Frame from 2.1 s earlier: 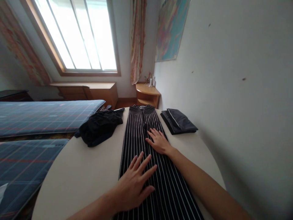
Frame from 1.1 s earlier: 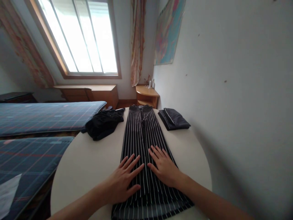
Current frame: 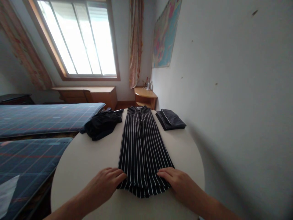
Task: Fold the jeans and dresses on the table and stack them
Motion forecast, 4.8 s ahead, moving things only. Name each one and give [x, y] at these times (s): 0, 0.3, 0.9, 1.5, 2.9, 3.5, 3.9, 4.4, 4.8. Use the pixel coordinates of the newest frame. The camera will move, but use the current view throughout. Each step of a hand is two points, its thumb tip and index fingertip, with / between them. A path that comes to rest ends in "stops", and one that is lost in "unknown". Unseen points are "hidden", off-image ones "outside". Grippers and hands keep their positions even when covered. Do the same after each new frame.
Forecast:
black dress with white stripes: [143, 149] [143, 154] [142, 139] [142, 144] [143, 156] [143, 154] [142, 145] [141, 134] [141, 140]
left hand: [118, 179]/[126, 181] [108, 189]/[126, 194] [121, 135]/[127, 131] [124, 142]/[128, 134] [127, 144]/[125, 140] [127, 147]/[126, 147] [128, 124]/[126, 124] [129, 109]/[129, 109] [131, 121]/[130, 115]
right hand: [174, 183]/[156, 177] [179, 190]/[163, 198] [159, 130]/[154, 129] [154, 137]/[154, 138] [157, 144]/[159, 143] [156, 142]/[155, 139] [156, 120]/[154, 119] [151, 106]/[150, 104] [147, 120]/[146, 114]

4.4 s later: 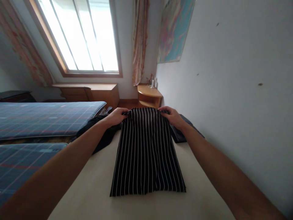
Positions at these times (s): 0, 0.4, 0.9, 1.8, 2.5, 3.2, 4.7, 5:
black dress with white stripes: [146, 153] [146, 159] [147, 171] [152, 188] stops
left hand: [130, 117]/[131, 116] [133, 130]/[132, 123] [145, 184]/[149, 164] [136, 152]/[137, 146] [136, 159]/[136, 150] [136, 166]/[141, 170] [138, 154]/[140, 151] [135, 158]/[137, 154]
right hand: [160, 113]/[158, 110] [154, 131]/[153, 121] [156, 200]/[146, 181] [161, 151]/[161, 149] [164, 159]/[163, 149] [171, 168]/[158, 158] [164, 176]/[157, 154] [165, 176]/[158, 153]

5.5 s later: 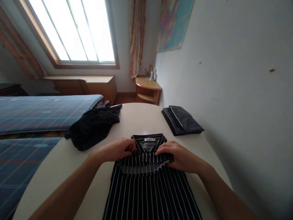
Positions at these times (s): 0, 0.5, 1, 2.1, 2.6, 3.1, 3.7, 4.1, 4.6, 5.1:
black dress with white stripes: [150, 182] [150, 182] [151, 182] [151, 178] [150, 178] [151, 178] [146, 174] [143, 157] [143, 152] [153, 179]
left hand: [130, 154]/[133, 153] [132, 162]/[140, 157] [132, 179]/[141, 148] [135, 139]/[136, 141] [127, 140]/[128, 138] [160, 169]/[155, 147] [149, 145]/[147, 133] [149, 139]/[147, 128] [155, 190]/[164, 167] outside
right hand: [167, 161]/[156, 156] [163, 161]/[157, 160] [157, 150]/[156, 148] [161, 138]/[160, 135] [162, 133]/[161, 129] [158, 136]/[158, 131] [149, 158]/[148, 142] [149, 156]/[148, 140] [154, 148]/[149, 140] [155, 153]/[153, 150]

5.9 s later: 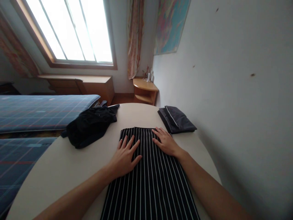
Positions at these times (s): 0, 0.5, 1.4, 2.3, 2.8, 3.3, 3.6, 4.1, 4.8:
black dress with white stripes: [146, 174] [147, 173] [144, 171] [146, 169] [144, 155] [144, 178] [144, 174] [144, 173] [143, 177]
left hand: [141, 157]/[141, 141] [155, 198]/[158, 166] [126, 143]/[123, 129] [136, 134]/[134, 131] [132, 120]/[129, 118] [114, 163]/[125, 162] [114, 182]/[129, 182] [121, 168]/[130, 168] [128, 166]/[132, 157]
right hand: [153, 139]/[152, 130] [146, 132]/[149, 127] [145, 121]/[145, 121] [158, 132]/[154, 125] [160, 117]/[158, 111] [173, 164]/[166, 159] [172, 193]/[165, 194] [172, 178]/[166, 180] [155, 182]/[154, 177]

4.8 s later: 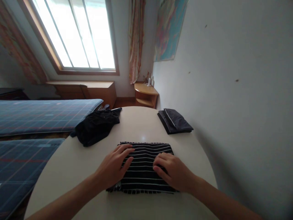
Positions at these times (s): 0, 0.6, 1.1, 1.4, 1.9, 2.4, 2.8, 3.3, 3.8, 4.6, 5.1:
black dress with white stripes: [144, 167] [144, 158] [142, 139] [141, 140] [147, 151] [146, 154] [148, 154] [149, 154] [155, 146] [171, 112] [177, 119]
left hand: [131, 158]/[134, 151] [136, 150]/[134, 138] [136, 133]/[134, 124] [143, 137]/[141, 129] [142, 141]/[144, 133] [143, 141]/[143, 132] [145, 142]/[142, 132] [147, 143]/[145, 133] [138, 134]/[138, 127] [137, 137]/[137, 130] [137, 137]/[137, 130]
right hand: [153, 171]/[153, 168] [142, 163]/[144, 144] [140, 142]/[142, 130] [144, 138]/[145, 129] [151, 136]/[158, 137] [149, 137]/[149, 131] [151, 135]/[156, 134] [153, 134]/[155, 133] [159, 130]/[154, 126] [169, 100]/[166, 97] [178, 111]/[177, 110]

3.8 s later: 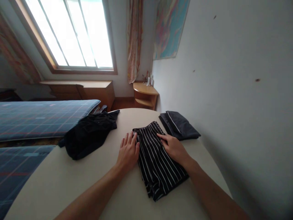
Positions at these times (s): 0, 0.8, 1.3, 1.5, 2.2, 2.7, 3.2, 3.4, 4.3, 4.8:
black dress with white stripes: [158, 159] [176, 117] [181, 123] stops
plain black garment: [88, 133] [88, 133] [88, 133] [88, 133] [88, 133] [88, 133] [88, 133] [90, 132] [112, 126] [126, 131]
left hand: [138, 143]/[138, 134] [137, 147]/[136, 138] [137, 146]/[136, 138] [137, 146]/[136, 138] [137, 147]/[136, 138] [137, 147]/[136, 138] [116, 132]/[114, 124] [105, 130]/[100, 122] [125, 131]/[133, 127] [126, 133]/[124, 120]
right hand: [162, 139]/[156, 133] [174, 102]/[170, 99] [183, 115]/[181, 112] [183, 115]/[182, 113] [176, 118]/[178, 116] [147, 141]/[147, 134] [148, 143]/[148, 136] [148, 143]/[148, 136] [146, 143]/[147, 130] [141, 152]/[138, 143]

